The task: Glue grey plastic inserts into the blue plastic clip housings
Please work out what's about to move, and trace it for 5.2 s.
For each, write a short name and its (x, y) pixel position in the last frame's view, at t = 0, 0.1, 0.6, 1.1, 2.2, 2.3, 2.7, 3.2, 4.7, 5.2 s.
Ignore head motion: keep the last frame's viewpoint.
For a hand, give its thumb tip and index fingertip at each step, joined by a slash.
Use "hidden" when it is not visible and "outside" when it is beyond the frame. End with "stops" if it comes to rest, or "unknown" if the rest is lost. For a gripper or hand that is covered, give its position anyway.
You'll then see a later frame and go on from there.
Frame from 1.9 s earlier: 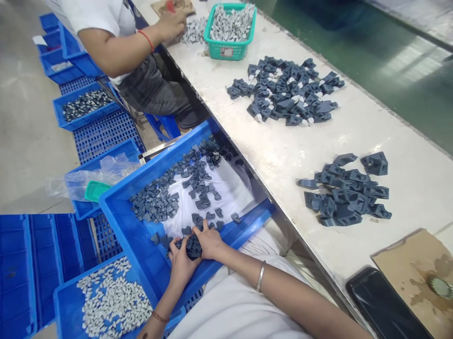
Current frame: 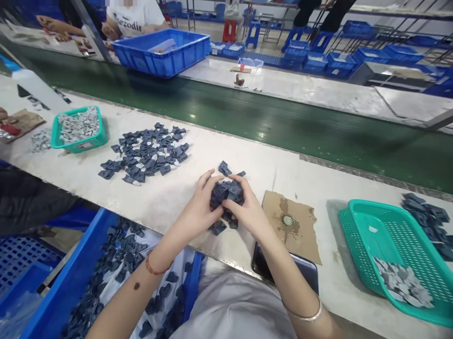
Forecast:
blue plastic clip housing: hidden hidden (243, 170) (243, 170) (253, 172) (253, 174) (251, 209) (245, 209) (244, 228) (252, 237)
grey plastic insert: hidden hidden hidden hidden (348, 221) (335, 215) (324, 214) (304, 213) (295, 215) (295, 215)
left hand: (220, 206)/(226, 181) (216, 202)/(218, 176) (227, 236)/(211, 201) (243, 193)/(240, 172) (288, 184)/(282, 177) (287, 183)/(284, 176) (304, 201)/(301, 196) (293, 199)/(291, 191) (285, 206)/(283, 202) (288, 217)/(291, 211)
right hand: (227, 203)/(229, 179) (228, 201)/(231, 176) (243, 196)/(240, 177) (403, 240)/(386, 230) (357, 214)/(341, 218) (340, 210)/(330, 213) (325, 208)/(322, 215) (305, 208)/(305, 214) (299, 214)/(303, 226) (298, 214)/(302, 226)

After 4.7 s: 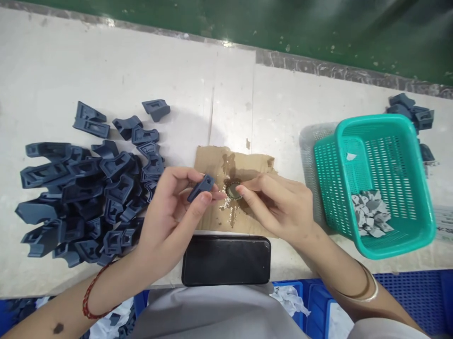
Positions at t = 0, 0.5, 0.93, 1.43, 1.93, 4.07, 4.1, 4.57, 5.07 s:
blue plastic clip housing: (202, 188) (211, 196) (221, 202) (222, 201) (220, 203) (185, 234) (184, 234) (175, 242) (177, 246)
grey plastic insert: (234, 190) (236, 190) (252, 189) (238, 194) (231, 197) (200, 227) (199, 228) (196, 237) (200, 243)
white glue bottle with blue nozzle: hidden hidden hidden hidden hidden (441, 315) (397, 297) (306, 236) (307, 235)
left hand: (208, 189)/(204, 182) (219, 202)/(223, 192) (227, 208)/(227, 200) (227, 206)/(227, 201) (223, 207)/(224, 203) (211, 231)/(204, 236) (210, 231)/(203, 236) (202, 241)/(194, 249) (206, 250)/(194, 256)
right hand: (239, 189)/(246, 205) (238, 189)/(245, 205) (253, 174)/(261, 193) (240, 183)/(249, 201) (233, 190)/(240, 208) (370, 316)/(402, 278) (370, 316)/(402, 278) (297, 258)/(309, 239) (300, 256)/(308, 232)

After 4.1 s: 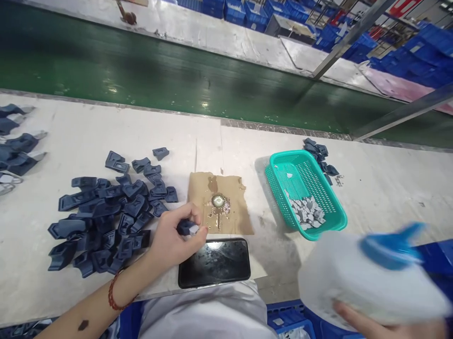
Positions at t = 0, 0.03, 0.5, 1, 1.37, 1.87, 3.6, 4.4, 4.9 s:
blue plastic clip housing: (185, 227) (184, 227) (181, 230) (182, 234) (181, 227) (187, 216) (166, 128) stops
grey plastic insert: (194, 229) (193, 229) (191, 233) (194, 237) (192, 227) (195, 216) (176, 126) stops
white glue bottle with blue nozzle: (372, 281) (347, 276) (281, 240) (281, 239) (287, 234) hidden (387, 221) stops
blue plastic clip housing: hidden hidden hidden hidden hidden hidden (200, 190) (206, 206) (207, 209)
grey plastic insert: hidden hidden hidden hidden hidden hidden (298, 183) (232, 190) (228, 195)
left hand: (202, 224)/(197, 229) (201, 225)/(196, 229) (196, 229)/(191, 234) (199, 234)/(191, 238) (197, 225)/(190, 230) (203, 221)/(193, 219) (211, 201)/(205, 191) (210, 212)/(213, 202) (211, 216)/(213, 205)
right hand: (319, 282)/(326, 246) (319, 282)/(326, 246) (267, 250)/(273, 233) (269, 248)/(272, 228) (272, 251)/(285, 224) unknown

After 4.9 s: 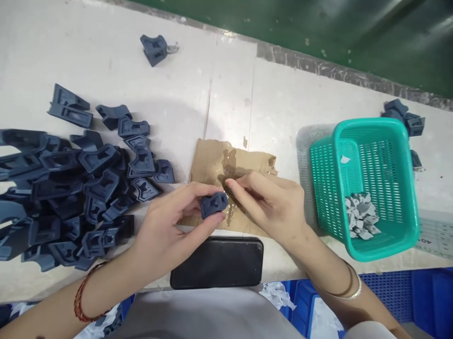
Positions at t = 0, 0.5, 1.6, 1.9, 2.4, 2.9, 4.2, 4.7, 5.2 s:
blue plastic clip housing: (214, 203) (219, 207) (214, 210) (213, 211) (177, 116) (166, 73) stops
grey plastic insert: (252, 188) (244, 195) (232, 207) (235, 211) (203, 117) (185, 79) stops
blue plastic clip housing: hidden hidden hidden hidden hidden (117, 112) (151, 193) (207, 220) (205, 220)
grey plastic insert: hidden hidden hidden hidden hidden (359, 188) (256, 176) (235, 187) (247, 186)
left hand: (219, 214)/(223, 199) (224, 213)/(224, 206) (218, 214)/(225, 213) (219, 216)/(226, 210) (187, 125)/(181, 118) (158, 116)/(149, 99) (175, 200)/(170, 180) (211, 225)/(218, 215) (205, 218)/(218, 221)
right hand: (231, 183)/(241, 202) (242, 178)/(257, 204) (232, 190)/(241, 224) (246, 200)/(240, 221) (333, 195)/(328, 195) (404, 202)/(384, 185) (275, 175)/(270, 180) (245, 187)/(243, 196) (254, 180)/(253, 192)

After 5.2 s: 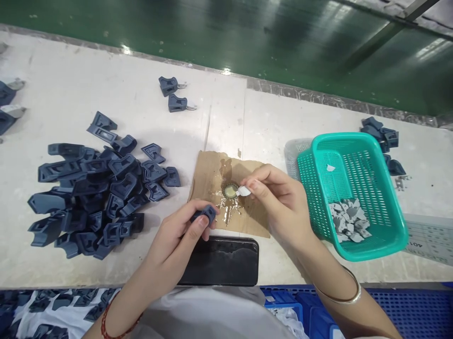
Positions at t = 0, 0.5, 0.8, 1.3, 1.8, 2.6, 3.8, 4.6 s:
blue plastic clip housing: (205, 215) (211, 217) (210, 215) (210, 216) (209, 217) (220, 228) (198, 132) (198, 132)
grey plastic insert: (243, 191) (226, 209) (220, 211) (219, 212) (219, 211) (224, 220) (211, 130) (211, 130)
left hand: (204, 212)/(215, 217) (209, 215)/(218, 226) (210, 215)/(221, 221) (210, 215)/(217, 225) (214, 219)/(217, 219) (234, 226)/(225, 235) (169, 194)/(167, 168) (167, 192)/(156, 176)
right hand: (243, 181)/(243, 191) (228, 198)/(228, 210) (225, 202)/(224, 213) (224, 204)/(227, 218) (223, 206)/(229, 217) (258, 225)/(248, 238) (341, 205)/(337, 206) (338, 180)/(334, 203)

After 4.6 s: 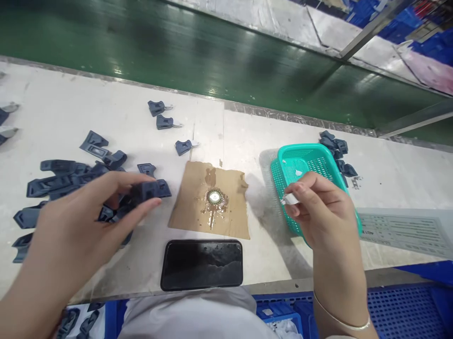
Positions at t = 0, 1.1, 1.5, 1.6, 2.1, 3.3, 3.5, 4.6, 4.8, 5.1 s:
blue plastic clip housing: (147, 191) (193, 225) (190, 223) (187, 221) (191, 218) (200, 228) (199, 226) (207, 190) (201, 160) (196, 150)
grey plastic insert: (289, 199) (211, 199) (219, 197) (222, 195) (227, 194) (212, 219) (209, 221) (218, 179) (214, 153) (209, 150)
left hand: (156, 198)/(147, 185) (191, 220)/(198, 216) (197, 222)/(195, 221) (196, 221)/(195, 218) (196, 220)/(205, 210) (206, 227)/(201, 243) (207, 226)/(202, 243) (218, 194)/(207, 208) (208, 165)/(198, 168) (200, 150)/(192, 143)
right hand: (290, 180)/(293, 200) (213, 196)/(219, 207) (218, 190)/(225, 202) (221, 186)/(228, 200) (226, 182)/(232, 198) (210, 214)/(212, 224) (206, 214)/(209, 227) (283, 196)/(267, 182) (305, 197)/(295, 192) (298, 198)/(294, 202)

